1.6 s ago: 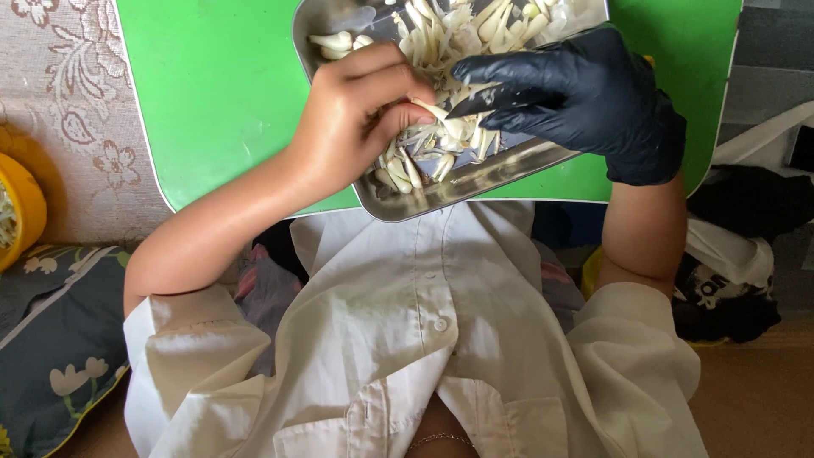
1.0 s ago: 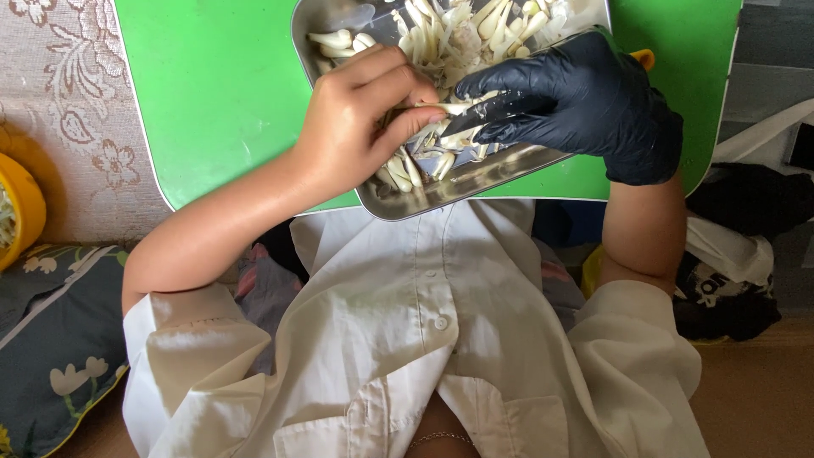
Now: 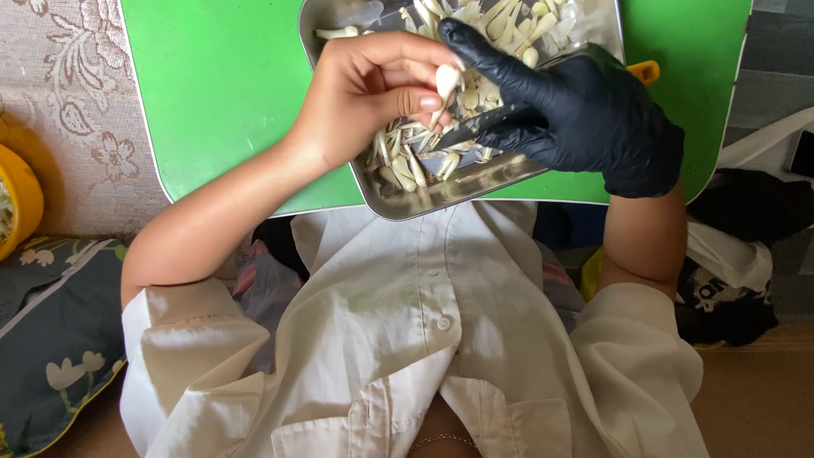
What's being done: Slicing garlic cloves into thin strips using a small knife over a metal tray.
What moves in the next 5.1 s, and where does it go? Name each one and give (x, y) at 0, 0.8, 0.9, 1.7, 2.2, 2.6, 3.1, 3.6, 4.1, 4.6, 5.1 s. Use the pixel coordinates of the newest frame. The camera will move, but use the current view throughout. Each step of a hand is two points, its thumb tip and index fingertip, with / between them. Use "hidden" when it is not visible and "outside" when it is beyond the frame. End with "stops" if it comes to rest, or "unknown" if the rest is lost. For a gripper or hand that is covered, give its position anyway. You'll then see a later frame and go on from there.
left hand: (440, 103)/(456, 64) (436, 97)/(443, 81) (435, 98)/(442, 82) (435, 96)/(442, 81) (432, 95)/(438, 80) (432, 95)/(438, 81) (432, 95)/(438, 81) (434, 98)/(437, 84) (435, 99)/(438, 86) (435, 100)/(438, 84) (443, 116)/(445, 64)
right hand: (481, 140)/(463, 36) (479, 131)/(451, 55) (475, 130)/(451, 58) (475, 127)/(447, 52) (473, 126)/(447, 50) (473, 125)/(446, 53) (478, 121)/(448, 52) (481, 124)/(446, 58) (479, 128)/(448, 61) (480, 122)/(445, 56) (473, 107)/(458, 35)

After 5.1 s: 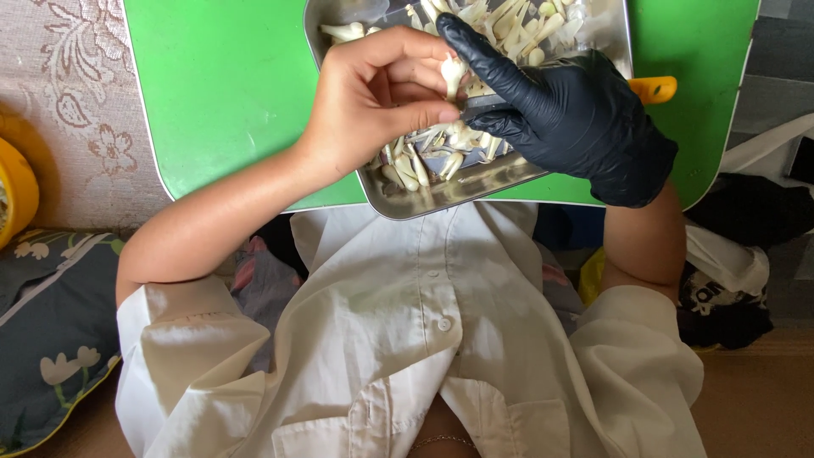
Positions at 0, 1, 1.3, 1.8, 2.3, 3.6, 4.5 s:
small knife with yellow handle: (493, 106) (482, 119) (480, 124) (482, 123) (481, 124) (476, 135) (478, 132)
garlic clove: (453, 75) (442, 76) (444, 82) (445, 88) (445, 91) (451, 93) (451, 96)
left hand: (448, 115)/(453, 63) (431, 78)/(441, 57) (433, 81)/(439, 66) (433, 89)/(438, 70) (436, 91)/(442, 72) (440, 96)/(443, 81) (437, 100)/(438, 86)
right hand: (478, 107)/(465, 34) (480, 126)/(464, 43) (478, 132)/(457, 48) (482, 133)/(457, 57) (498, 130)/(456, 58) (470, 151)/(454, 50) (475, 140)/(454, 58)

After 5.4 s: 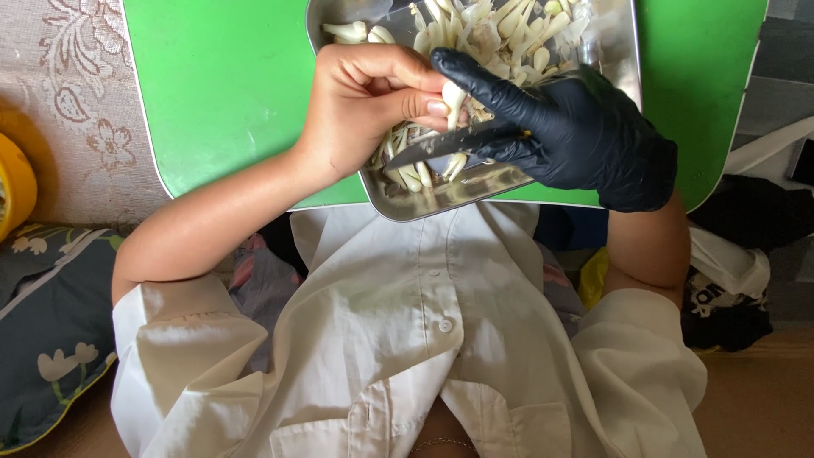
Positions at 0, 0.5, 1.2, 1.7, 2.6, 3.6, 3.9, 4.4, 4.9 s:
small knife with yellow handle: (480, 134) (483, 132) (478, 124) (478, 124) (459, 104) (482, 134) (479, 128) (476, 137) (477, 141)
garlic clove: (454, 98) (454, 104) (455, 99) (455, 96) (452, 123) (450, 94) (452, 96) (450, 101) (449, 102)
left hand: (440, 101)/(440, 91) (442, 107)/(438, 100) (443, 106)/(444, 94) (444, 106)/(445, 90) (451, 114)/(464, 65) (442, 106)/(452, 73) (444, 105)/(453, 76) (442, 108)/(443, 91) (442, 107)/(439, 94)
right hand: (476, 141)/(456, 62) (483, 139)/(459, 74) (480, 131)/(457, 68) (485, 124)/(461, 65) (498, 113)/(453, 80) (485, 146)/(470, 44) (493, 134)/(466, 51) (484, 143)/(457, 64) (494, 147)/(456, 65)

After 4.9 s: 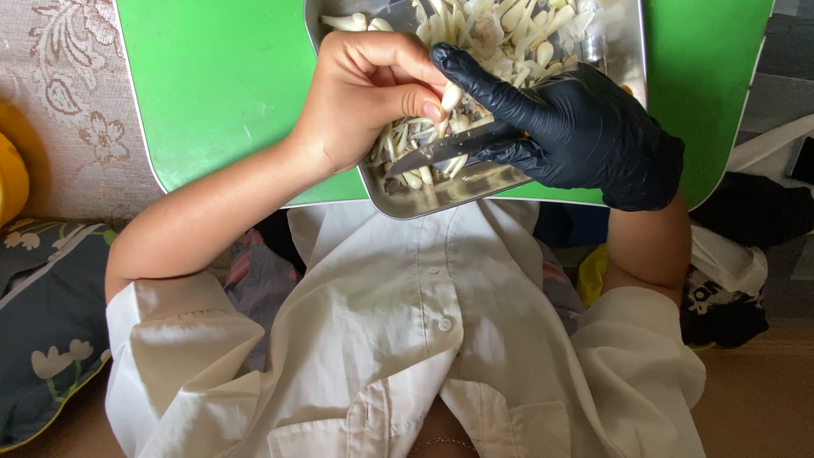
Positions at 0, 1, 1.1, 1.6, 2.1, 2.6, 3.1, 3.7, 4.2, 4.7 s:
small knife with yellow handle: (478, 137) (479, 125) (479, 122) (456, 137) (442, 116) (457, 61) (489, 112) (486, 120) (483, 121) (479, 129)
garlic clove: (450, 98) (453, 96) (453, 93) (450, 87) (448, 78) (446, 97) (447, 86) stops
left hand: (443, 103)/(441, 90) (444, 105)/(445, 86) (443, 104)/(445, 83) (445, 104)/(457, 64) (442, 102)/(453, 60) (440, 105)/(450, 67) (441, 100)/(451, 57) (436, 90)/(442, 66) (437, 90)/(435, 63) (439, 92)/(431, 69)
right hand: (495, 144)/(458, 60) (522, 126)/(461, 62) (516, 126)/(463, 62) (500, 110)/(447, 119) (504, 114)/(454, 90) (522, 84)/(482, 40) (508, 116)/(480, 54) (500, 124)/(474, 67) (507, 126)/(468, 55) (508, 124)/(466, 53)

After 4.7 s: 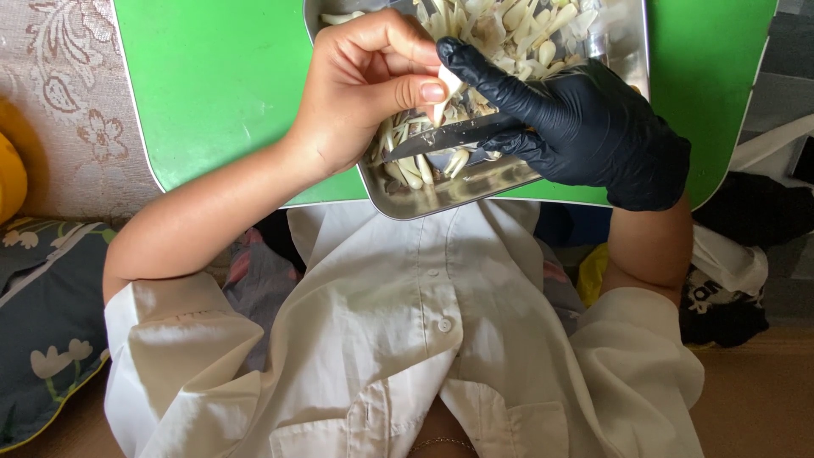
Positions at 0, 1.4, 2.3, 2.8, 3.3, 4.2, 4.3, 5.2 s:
left hand: (439, 91)/(431, 67) (441, 88)/(428, 69) (445, 88)/(424, 64) (447, 86)/(427, 62) (448, 96)/(459, 34) (442, 86)/(436, 68) stops
right hand: (508, 123)/(466, 51) (490, 132)/(467, 56) (485, 124)/(465, 48) (490, 128)/(467, 50) (499, 123)/(465, 53) (515, 124)/(461, 51) (515, 128)/(461, 47) (502, 124)/(461, 56)

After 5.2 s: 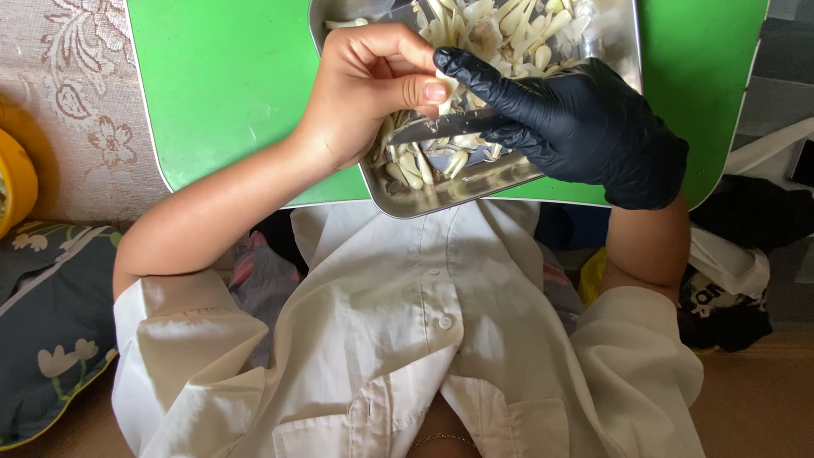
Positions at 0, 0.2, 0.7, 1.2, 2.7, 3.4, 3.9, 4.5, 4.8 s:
small knife with yellow handle: (478, 121) (484, 134) (482, 133) (484, 137) (482, 127) (480, 125) (483, 124) (482, 132) (482, 125)
left hand: (443, 88)/(434, 75) (442, 89)/(432, 79) (442, 90)/(433, 78) (442, 94)/(443, 79) (443, 103)/(449, 82) (445, 101)/(445, 88) (441, 86)/(451, 73) (443, 89)/(444, 72) (442, 91)/(437, 79)
right hand: (501, 127)/(460, 61) (500, 139)/(463, 62) (500, 137)/(460, 64) (505, 144)/(461, 67) (511, 131)/(459, 80) (510, 133)/(456, 82) (502, 138)/(462, 69) (489, 142)/(460, 66) (522, 137)/(459, 74)

